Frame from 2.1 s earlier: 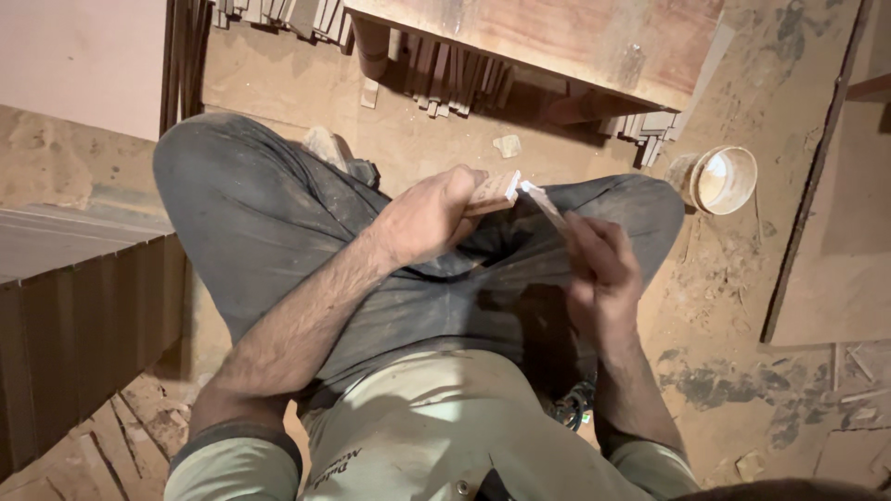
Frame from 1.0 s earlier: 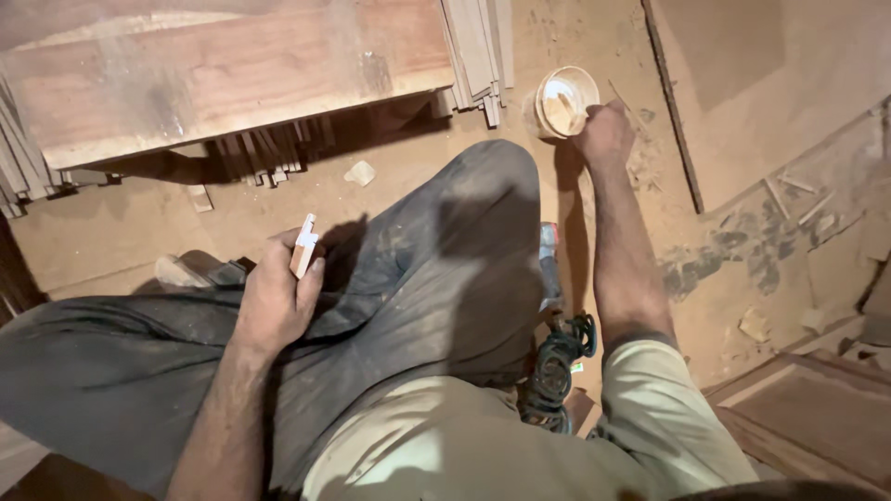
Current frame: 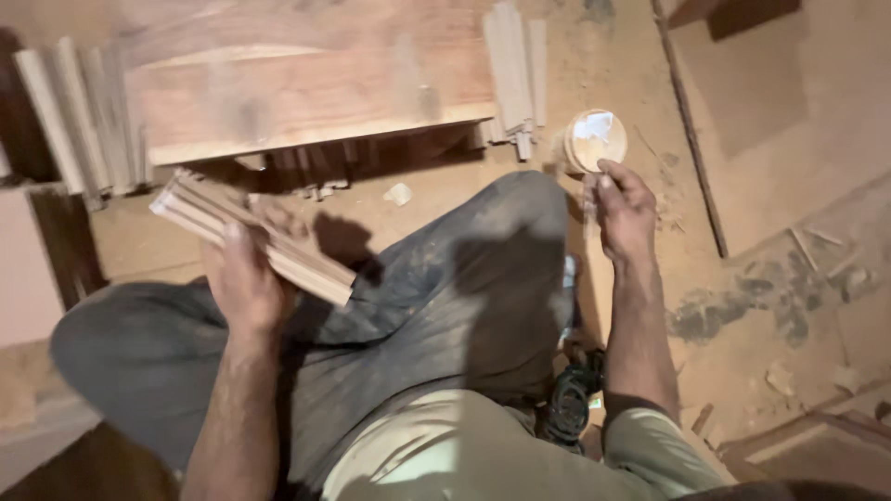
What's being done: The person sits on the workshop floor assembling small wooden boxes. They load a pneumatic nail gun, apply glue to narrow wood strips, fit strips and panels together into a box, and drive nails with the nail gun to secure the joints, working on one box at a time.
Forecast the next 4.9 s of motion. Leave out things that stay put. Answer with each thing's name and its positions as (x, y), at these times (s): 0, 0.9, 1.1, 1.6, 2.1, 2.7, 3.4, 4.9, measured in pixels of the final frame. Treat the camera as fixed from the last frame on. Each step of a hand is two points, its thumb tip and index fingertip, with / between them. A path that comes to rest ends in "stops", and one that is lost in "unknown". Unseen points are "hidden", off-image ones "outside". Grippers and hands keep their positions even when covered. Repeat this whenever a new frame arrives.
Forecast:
small glue spreader: (596, 139) (351, 209) (361, 200) (339, 241) (363, 259) (595, 124) (573, 128) (573, 128)
grooved wood strip with glued ends: (251, 250) (272, 198) (269, 197) (279, 199) (279, 210) (269, 232) (309, 179) (334, 41)
grooved wood strip with glued ends: (265, 231) (260, 181) (258, 179) (271, 182) (277, 191) (272, 212) (294, 167) (349, 117)
thin square wood panel: (25, 267) (25, 267) (25, 267) (25, 267) (25, 267) (25, 267) (25, 267) outside
left hand: (236, 225)/(245, 199) (206, 159)/(226, 156) (205, 161)/(225, 155) (213, 164)/(232, 159) (223, 173)/(245, 170) (216, 221)/(231, 187) (316, 176)/(312, 143) (13, 278)/outside
right hand: (599, 178)/(595, 163) (392, 228)/(382, 216) (393, 232)/(383, 219) (378, 265)/(373, 253) (384, 276)/(380, 265) (614, 135)/(612, 122) (361, 199)/(337, 160) (373, 169)/(361, 143)

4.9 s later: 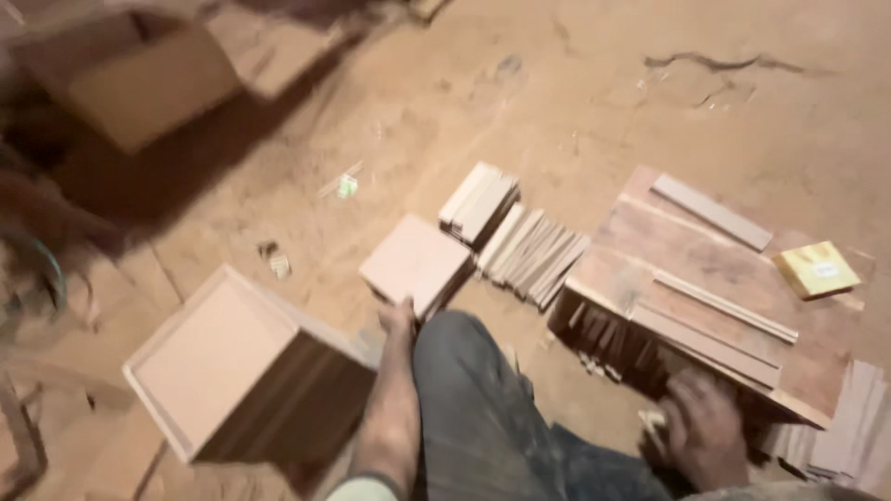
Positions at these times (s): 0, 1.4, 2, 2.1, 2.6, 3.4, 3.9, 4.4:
thin square wood panel: (415, 264) (564, 238) (740, 323) (742, 324) (751, 332) (665, 326) (631, 309) (677, 325)
left hand: (412, 288)/(385, 290) (501, 268)/(506, 267) (636, 301)/(640, 302) (638, 302)/(641, 304) (640, 309)/(642, 310) (609, 309)/(610, 309) (596, 300)/(593, 303) (609, 307)/(609, 306)
right hand: (665, 405)/(675, 382) (744, 396)/(771, 363) (811, 369)/(819, 351) (813, 369)/(824, 350) (818, 373)/(828, 361) outside/(880, 438) (774, 396)/(753, 389) (834, 428)/(845, 427)

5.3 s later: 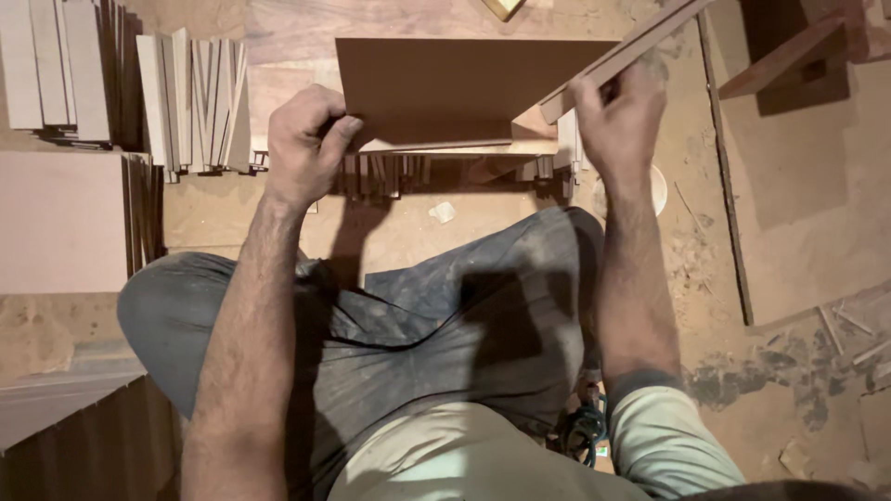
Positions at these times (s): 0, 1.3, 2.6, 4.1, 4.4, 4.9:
grooved wood strip with glued ends: (434, 135) (434, 135) outside (432, 216) (382, 111) (422, 17)
long grooved wood strip: (626, 52) (579, 71) (609, 99) (609, 99) (609, 99) (583, 94)
left hand: (355, 118)/(355, 111) (363, 124)/(355, 124) (303, 146)/(304, 138) (440, 187)/(461, 152) (375, 102)/(405, 71) (396, 46)/(436, 15)
right hand: (589, 74)/(609, 55) (527, 140)/(524, 140) (606, 46)/(613, 33) (473, 189)/(472, 170) (555, 52)/(589, 5) (493, 58)/outside

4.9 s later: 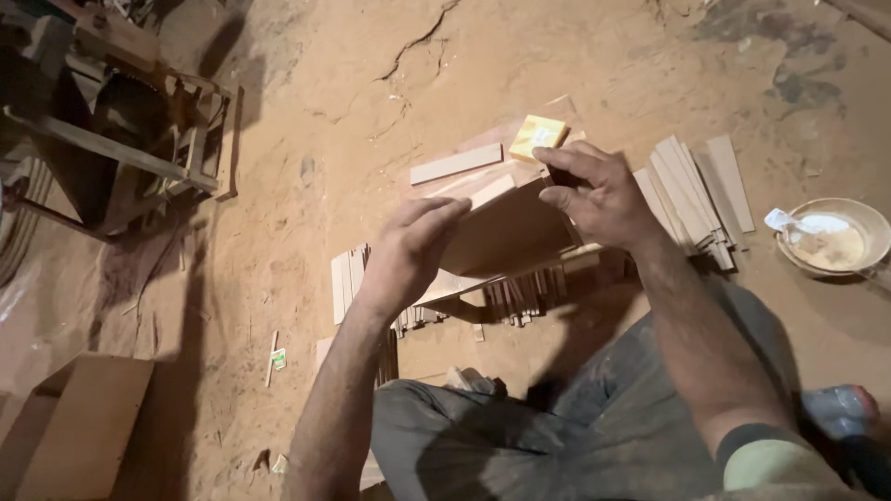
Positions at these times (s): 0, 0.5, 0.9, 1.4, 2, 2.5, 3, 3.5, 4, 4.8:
grooved wood strip with glued ends: (466, 205) (471, 199) (478, 202) (489, 191) (524, 134) (564, 107) (562, 115) (559, 128) (550, 138) (519, 151)
thin square wood panel: (501, 234) (504, 229) (503, 232) (532, 219) (527, 178) (586, 151) (582, 162) (572, 176) (567, 180) (548, 193)
long grooved wood strip: (562, 209) (556, 194) (551, 194) (553, 203) (583, 178) (599, 170) (591, 176) (588, 178) (588, 187) (560, 209)
long grooved wood strip: hidden hidden hidden hidden hidden hidden hidden (419, 268) (440, 273) (463, 302)
left hand: (450, 229)/(463, 204) (459, 223)/(485, 191) (467, 224)/(491, 191) (503, 202)/(512, 171) (560, 144)/(553, 139) (390, 257)/(387, 250) (436, 280)/(437, 281) (427, 280)/(434, 280) (454, 297)/(449, 298) (471, 314)/(484, 314)
right hand: (542, 198)/(538, 156) (538, 197)/(541, 168) (538, 199)/(545, 169) (576, 200)/(577, 169) (618, 181)/(618, 159) (647, 160)/(630, 152) (639, 167)/(635, 159) (633, 180)/(634, 167) (633, 186)/(635, 168) (608, 199)/(612, 170)

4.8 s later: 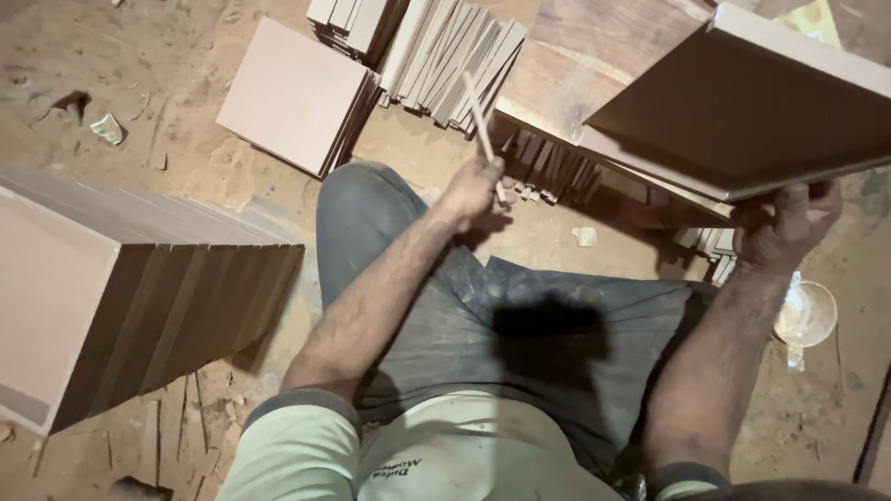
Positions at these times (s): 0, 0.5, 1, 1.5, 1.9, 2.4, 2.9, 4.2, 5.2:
grooved wood strip with glued ends: hidden hidden (641, 174) (638, 172) (645, 176) (635, 177) (669, 187) hidden hidden
grooved wood strip with glued ends: (814, 53) (779, 93) (736, 82) (737, 90) (749, 90) (740, 77) (797, 49) (707, 52) (713, 61)
thin square wood panel: (731, 118) (716, 135) (682, 130) (689, 132) (697, 133) (687, 126) (729, 117) (700, 151) (707, 153)
long grooved wood strip: (810, 178) (820, 178) (790, 172) (788, 167) (792, 171) (787, 170) (842, 152) (765, 126) (753, 120)
long grooved wood strip: (482, 128) (409, 72) (508, 56) (584, 82) (594, 87) (585, 79) (626, 82) (614, 51) (638, 46)
left hand: (483, 148)/(489, 156) (468, 122)/(468, 94) (535, 118)/(542, 78) (570, 131)/(592, 86) (580, 147)/(604, 75) (568, 139)/(602, 79) (653, 40)/outside (800, 151)/(847, 85) (776, 143)/(840, 69)
right hand: (790, 187)/(797, 153) (765, 191)/(759, 177) (725, 188)/(741, 170) (716, 187)/(728, 175) (704, 200)/(731, 175) (701, 208)/(730, 172) (730, 197)/(776, 150) (732, 154)/(808, 100) (720, 150)/(805, 90)

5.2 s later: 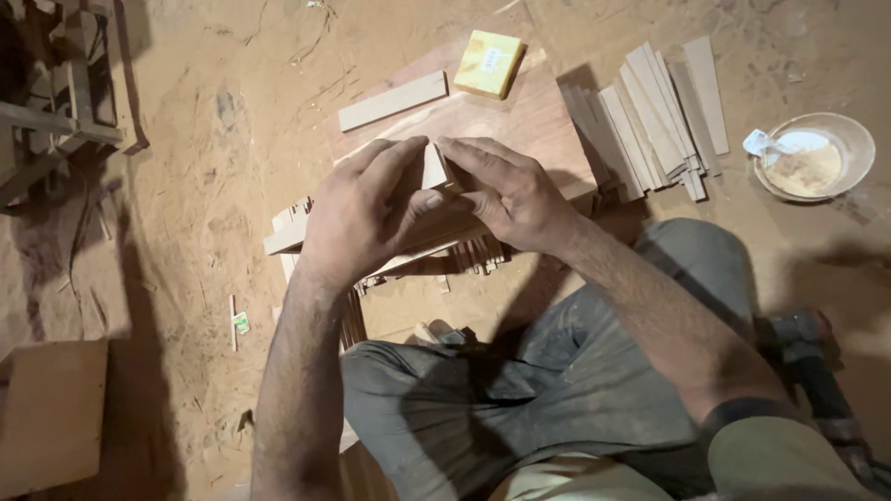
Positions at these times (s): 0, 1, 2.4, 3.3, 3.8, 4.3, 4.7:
grooved wood strip with glued ends: (355, 205) (353, 206) (357, 201) (408, 131) (430, 100) (448, 66) (386, 169)
thin square wood panel: (425, 227) (424, 231) (425, 231) (428, 181) (429, 161) (450, 136) (426, 211)
long grooved wood strip: (450, 170) (455, 173) (455, 170) hidden hidden hidden (494, 183)
long grooved wood strip: (290, 260) (292, 256) (292, 252) hidden hidden hidden (344, 224)
pneumatic nail gun: (807, 365) (807, 365) (807, 365) (807, 365) (758, 334) (678, 284) (553, 207)
right hand: (468, 190)/(441, 141) (479, 196)/(443, 145) (483, 189)/(447, 146) (876, 343)/outside (712, 234)/(720, 226) unknown

